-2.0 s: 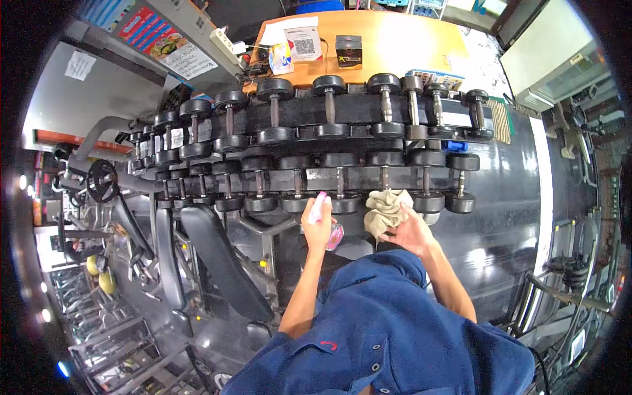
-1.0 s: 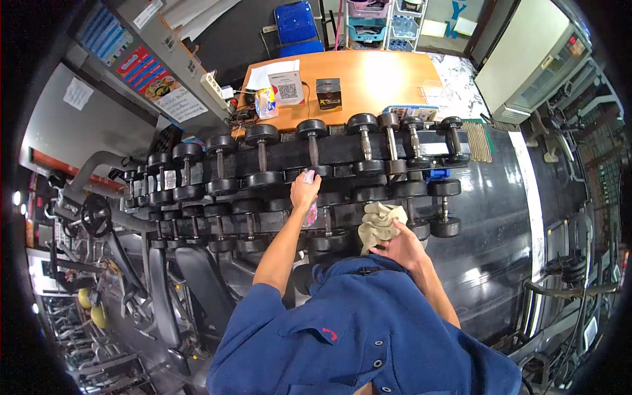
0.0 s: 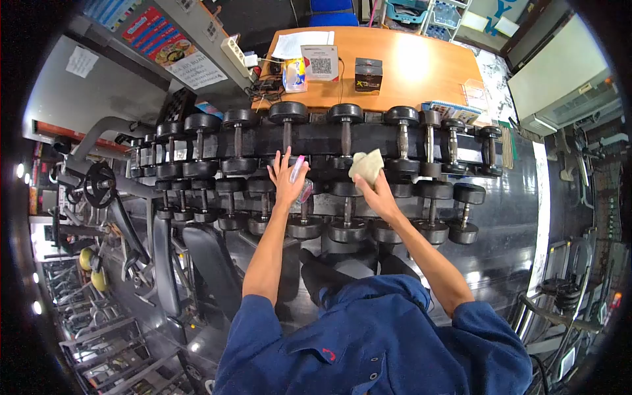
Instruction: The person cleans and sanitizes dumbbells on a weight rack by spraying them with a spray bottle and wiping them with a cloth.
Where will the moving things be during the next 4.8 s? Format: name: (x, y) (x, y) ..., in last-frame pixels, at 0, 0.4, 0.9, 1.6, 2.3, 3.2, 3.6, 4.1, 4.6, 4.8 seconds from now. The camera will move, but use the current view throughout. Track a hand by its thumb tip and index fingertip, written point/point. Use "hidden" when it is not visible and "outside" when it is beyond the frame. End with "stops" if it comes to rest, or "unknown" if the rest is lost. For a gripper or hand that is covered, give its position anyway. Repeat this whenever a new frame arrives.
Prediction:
beige cleaning cloth: (366, 167) (332, 163) (336, 149) (350, 161) (336, 138) (334, 100) (353, 98) (372, 106) (337, 109) (328, 105)
right hand: (360, 176)/(359, 167) (339, 181)/(343, 158) (322, 168)/(321, 160) (362, 160)/(363, 152) (347, 134)/(349, 123) (326, 118)/(328, 112) (346, 99)/(348, 95) (366, 101)/(367, 109) (336, 122)/(329, 108) (325, 107)/(330, 104)

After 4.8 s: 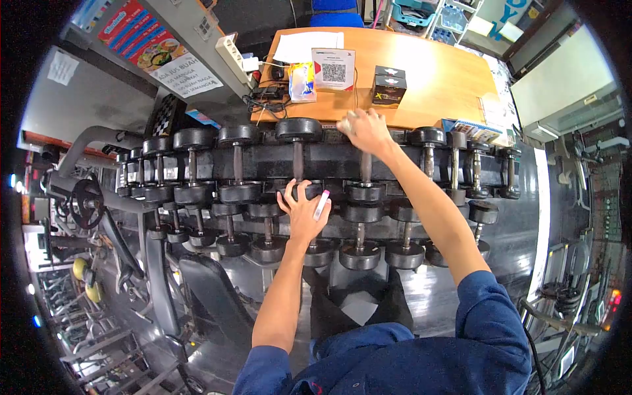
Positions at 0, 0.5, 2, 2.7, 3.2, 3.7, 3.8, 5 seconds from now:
pink and clear spray bottle: (322, 206) (321, 205) (415, 297) (431, 310) (421, 356) (441, 371) (445, 363) (448, 235)
beige cleaning cloth: (350, 124) (360, 133) (495, 252) (497, 275) (485, 305) (489, 330) (490, 326) (496, 233)
left hand: (328, 204)/(325, 202) (327, 204)/(324, 203) (418, 274)/(419, 277) (433, 291)/(434, 295) (430, 348)/(419, 348) (445, 361)/(443, 361) (450, 352)/(448, 353) (454, 217)/(448, 225)
right hand: (346, 127)/(351, 123) (363, 149)/(350, 133) (500, 251)/(495, 241) (503, 270)/(495, 263) (491, 305)/(489, 291) (494, 331)/(493, 318) (495, 327)/(494, 314) (502, 229)/(495, 221)

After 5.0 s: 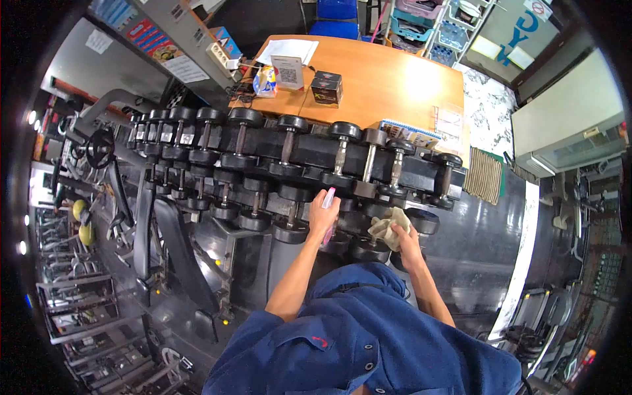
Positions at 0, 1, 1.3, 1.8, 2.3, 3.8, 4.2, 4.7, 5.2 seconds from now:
pink and clear spray bottle: (328, 212) (320, 206) (316, 217) (316, 216) (327, 222) (304, 226) (301, 215) (306, 204) (312, 210)
beige cleaning cloth: (389, 227) (353, 181) (326, 176) (334, 164) (321, 172) (328, 165) (336, 154) (336, 126) (333, 119)
left hand: (337, 197)/(330, 204) (328, 197)/(321, 202) (327, 211)/(320, 216) (327, 211)/(320, 216) (337, 218)/(330, 221) (313, 221)/(307, 225) (308, 209)/(303, 215) (316, 198)/(309, 202) (321, 203)/(316, 210)
right hand: (393, 224)/(393, 216) (352, 192)/(360, 173) (333, 197)/(322, 173) (316, 185)/(318, 179) (334, 198)/(323, 190) (316, 183)/(312, 171) (341, 142)/(345, 146) (334, 128)/(344, 112) (325, 130)/(326, 123)

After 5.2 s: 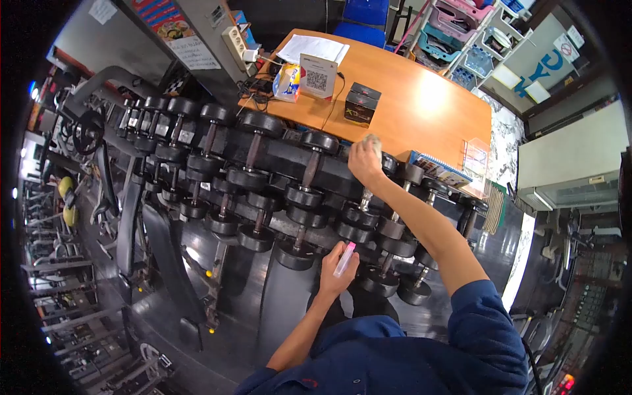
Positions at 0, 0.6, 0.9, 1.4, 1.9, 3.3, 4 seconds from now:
pink and clear spray bottle: (345, 260) (358, 265) (360, 267) (360, 269) (344, 292) (382, 262) (363, 275)
beige cleaning cloth: (370, 146) (389, 169) (397, 193) (400, 260) (368, 218) (427, 294) (419, 253)
left hand: (356, 253)/(349, 260) (370, 259)/(363, 264) (374, 262)/(366, 266) (375, 265)/(365, 270) (357, 281)/(351, 286) (397, 247)/(389, 251) (377, 263)/(370, 267)
right hand: (359, 158)/(360, 150) (389, 177)/(400, 156) (400, 192)/(401, 182) (403, 255)/(407, 249) (357, 227)/(366, 210) (433, 286)/(429, 287) (413, 251)/(426, 244)

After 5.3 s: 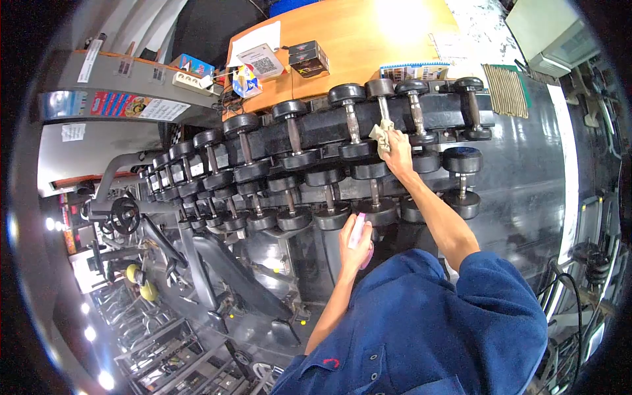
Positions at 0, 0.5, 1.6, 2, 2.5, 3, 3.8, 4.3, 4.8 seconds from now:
pink and clear spray bottle: (359, 239) (365, 228) (369, 191) (383, 127) (379, 137) (361, 197) (356, 206) (352, 206) (356, 213)
beige cleaning cloth: (383, 136) (396, 160) (417, 122) (442, 129) (449, 137) (360, 85) (379, 98) (391, 93) (396, 92)
left hand: (369, 222)/(364, 230) (375, 214)/(370, 220) (379, 173)/(373, 182) (388, 93)/(386, 98) (384, 107)/(383, 112) (364, 170)/(364, 178) (359, 180)/(358, 189) (353, 180)/(353, 187) (359, 188)/(357, 195)
right hand: (385, 146)/(385, 131) (418, 151)/(400, 148) (412, 114)/(412, 106) (441, 118)/(441, 111) (445, 125)/(446, 120) (360, 98)/(361, 69) (384, 113)/(380, 98) (362, 89)/(387, 100) (380, 103)/(391, 86)

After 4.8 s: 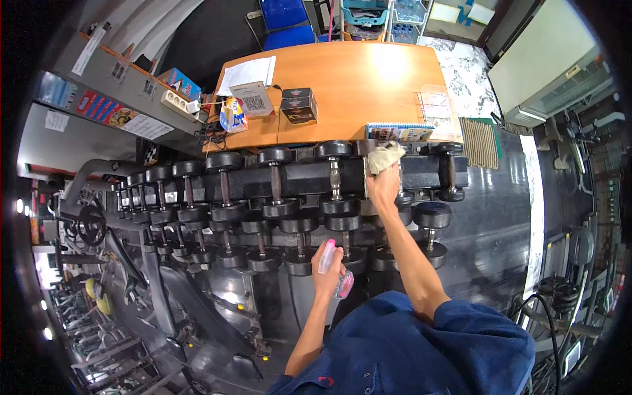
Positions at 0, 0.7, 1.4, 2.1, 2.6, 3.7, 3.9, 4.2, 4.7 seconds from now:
pink and clear spray bottle: (337, 271) (332, 272) (346, 293) (407, 255) (407, 220) (400, 196) (398, 212) (387, 223) (378, 232)
beige cleaning cloth: (384, 157) (351, 146) (400, 224) (434, 252) (447, 211) (450, 158) (403, 137) (391, 149) (407, 148)
left hand: (341, 248)/(338, 254) (335, 251)/(335, 255) (355, 271)/(350, 276) (419, 262)/(416, 226) (407, 196)/(410, 189) (405, 173)/(401, 171) (400, 188)/(398, 185) (385, 200)/(385, 199) (374, 211)/(375, 204)
right hand: (367, 166)/(380, 150) (356, 157)/(351, 139) (400, 238)/(402, 228) (433, 256)/(434, 253) (447, 213)/(446, 211) (439, 173)/(443, 158) (398, 167)/(411, 131) (384, 162)/(388, 139) (410, 135)/(407, 141)

